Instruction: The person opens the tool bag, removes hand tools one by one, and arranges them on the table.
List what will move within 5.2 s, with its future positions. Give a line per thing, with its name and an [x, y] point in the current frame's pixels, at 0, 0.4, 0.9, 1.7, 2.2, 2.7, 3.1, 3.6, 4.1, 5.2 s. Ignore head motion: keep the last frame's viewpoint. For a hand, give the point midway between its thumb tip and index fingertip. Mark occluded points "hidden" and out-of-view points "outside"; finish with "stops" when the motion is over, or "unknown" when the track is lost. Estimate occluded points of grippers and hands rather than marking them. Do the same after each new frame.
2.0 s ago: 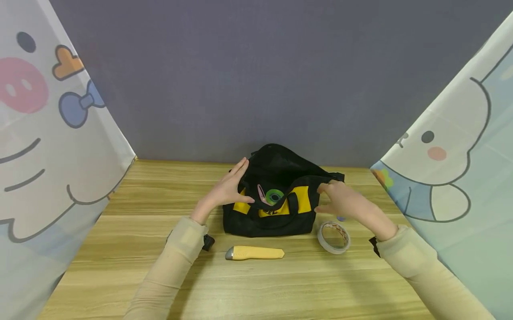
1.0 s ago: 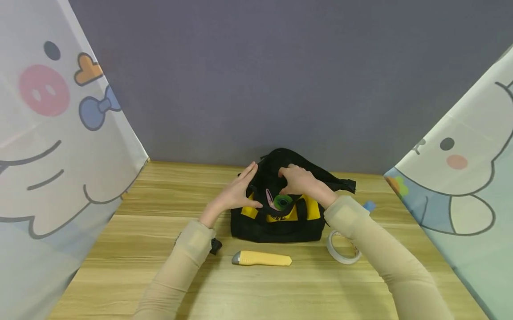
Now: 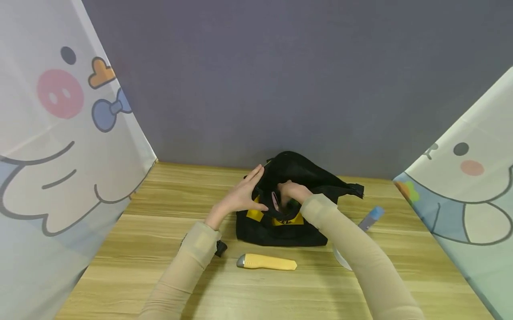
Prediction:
green tape roll: hidden hidden hidden hidden hidden hidden [283, 199] [286, 194] [285, 189] [302, 195]
right hand: [281, 202] [284, 201] [283, 198] [283, 200] [282, 202] [284, 201] [282, 198] [284, 194] [285, 192] [302, 200]

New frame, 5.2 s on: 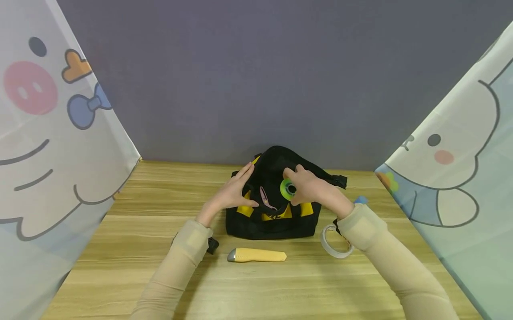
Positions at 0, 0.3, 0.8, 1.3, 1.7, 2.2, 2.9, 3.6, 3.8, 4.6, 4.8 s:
green tape roll: [289, 188] [294, 195] [297, 205] [303, 221] [306, 232] [306, 244] [304, 253] [303, 257] stops
right hand: [289, 194] [294, 199] [298, 211] [303, 226] [307, 240] [307, 253] [306, 262] [304, 268] [304, 267] [305, 251] [303, 239]

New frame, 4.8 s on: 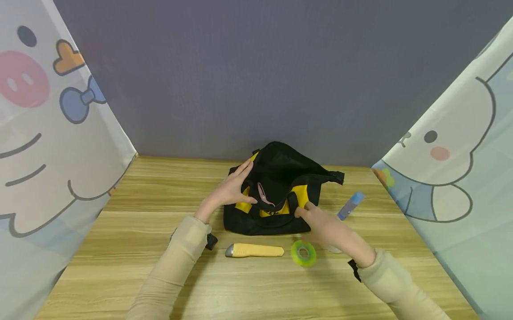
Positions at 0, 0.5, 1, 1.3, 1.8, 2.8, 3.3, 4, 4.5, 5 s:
pink scissors: [264, 196] [264, 196] [264, 196] [264, 196] [264, 196] [260, 187] [260, 187] [260, 188] [263, 186] [265, 184]
right hand: [301, 235] [282, 205] [265, 193] stops

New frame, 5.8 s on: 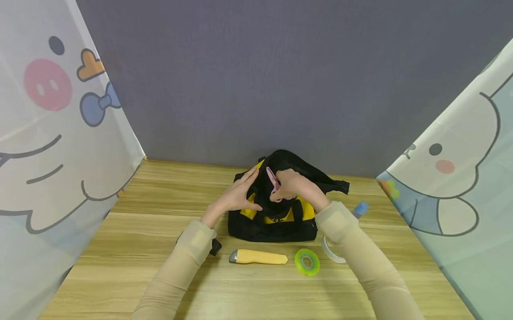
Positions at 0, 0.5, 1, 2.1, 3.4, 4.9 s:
pink scissors: [277, 184] [288, 184] [314, 199] [351, 240] [364, 252] hidden
right hand: [277, 197] [289, 198] [316, 214] [353, 255] [368, 266] unknown

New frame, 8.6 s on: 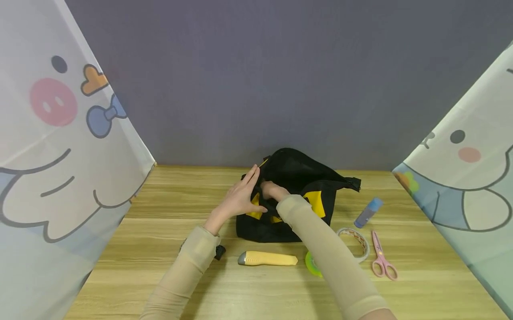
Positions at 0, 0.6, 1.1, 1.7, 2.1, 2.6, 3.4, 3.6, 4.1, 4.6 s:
yellow glue stick: hidden hidden [271, 192] [278, 187] [280, 182] [289, 178] [341, 197] [347, 205] [352, 215] [350, 212]

